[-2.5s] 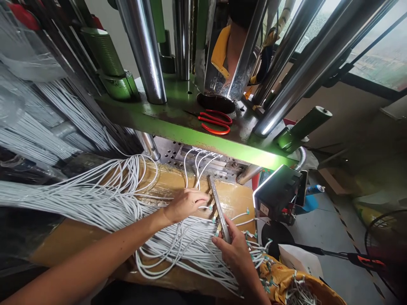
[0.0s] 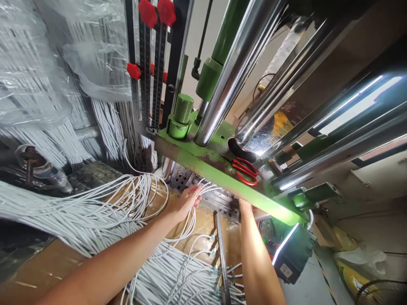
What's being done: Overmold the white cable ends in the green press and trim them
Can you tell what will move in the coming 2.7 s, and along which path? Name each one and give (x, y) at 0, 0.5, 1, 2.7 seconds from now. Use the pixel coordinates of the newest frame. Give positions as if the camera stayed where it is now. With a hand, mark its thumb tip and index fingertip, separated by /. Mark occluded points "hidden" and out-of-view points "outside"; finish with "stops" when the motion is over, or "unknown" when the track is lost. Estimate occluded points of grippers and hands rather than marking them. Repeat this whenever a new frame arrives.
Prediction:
metal cable jig bar: hidden (236, 222) (243, 248) (246, 259)
bunch of white cables: (195, 200) (213, 215) (215, 239) (142, 190)
left hand: (204, 186)/(204, 192) (213, 212)/(206, 224) (217, 236)/(208, 246) (172, 205)/(172, 204)

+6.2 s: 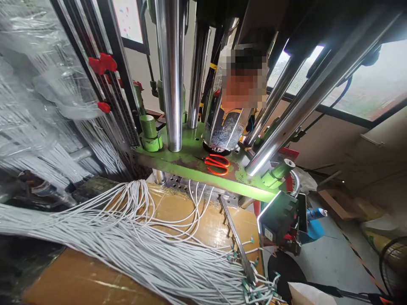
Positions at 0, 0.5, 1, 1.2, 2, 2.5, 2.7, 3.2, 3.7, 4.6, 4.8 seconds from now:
metal cable jig bar: (237, 237) (237, 237) (237, 237) (235, 236) (232, 216) (232, 216) (232, 216) (232, 216) (227, 224) (218, 238) (217, 239)
bunch of white cables: hidden hidden hidden hidden hidden (195, 285) (197, 290) (193, 271) (186, 252) (198, 274) (197, 275)
pair of green-tipped white cables: hidden hidden hidden (214, 249) (217, 228) (236, 241) stops

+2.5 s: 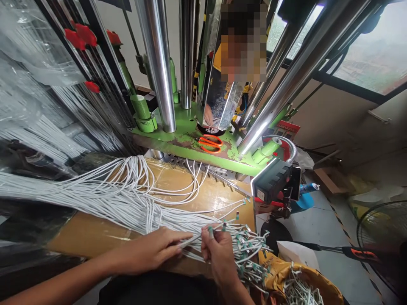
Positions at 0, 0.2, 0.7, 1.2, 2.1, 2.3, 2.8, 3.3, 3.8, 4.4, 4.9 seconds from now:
metal cable jig bar: (230, 184) (230, 184) (230, 184) (224, 191) (214, 203) stops
bunch of white cables: (194, 237) (195, 241) (191, 227) (185, 214) (196, 231) (196, 231) (193, 211) (198, 216) (199, 216) (197, 204) (199, 205)
left hand: (190, 247)/(184, 258) (197, 244)/(190, 264) (206, 226)/(207, 233) (197, 214)/(202, 214) (195, 229)/(214, 228) (196, 228)/(214, 227) (202, 213)/(202, 213) (199, 214)/(208, 214) (199, 212)/(210, 213) (202, 201)/(203, 205) (199, 200)/(207, 202)
right hand: (203, 229)/(202, 237) (205, 234)/(208, 226) (210, 220)/(204, 208) unknown

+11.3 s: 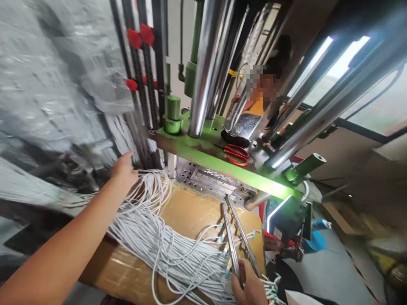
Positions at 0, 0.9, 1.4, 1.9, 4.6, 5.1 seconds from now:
metal cable jig bar: (231, 240) (220, 179) hidden hidden hidden hidden
bunch of white cables: (207, 236) (208, 197) (209, 197) (209, 197) (202, 198) (202, 198)
left hand: (137, 148)/(141, 147) (209, 177)/(207, 171) unknown
right hand: (236, 273)/(233, 262) (231, 189)/(232, 182) unknown

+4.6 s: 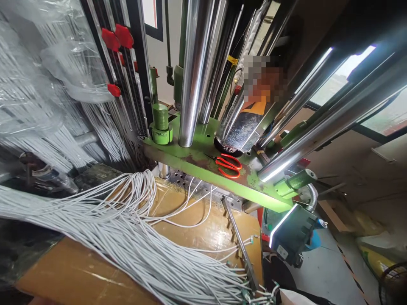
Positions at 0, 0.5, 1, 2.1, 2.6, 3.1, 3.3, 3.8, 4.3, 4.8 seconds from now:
metal cable jig bar: (240, 241) (240, 241) (240, 241) (240, 241) (240, 241) (240, 241) (240, 241) (240, 241) (231, 224) (221, 253)
bunch of white cables: hidden hidden hidden hidden hidden (188, 291) outside (190, 295) (185, 266) (194, 287)
pair of green-tipped white cables: (226, 251) (226, 251) (226, 251) (215, 251) (212, 247) (233, 258) stops

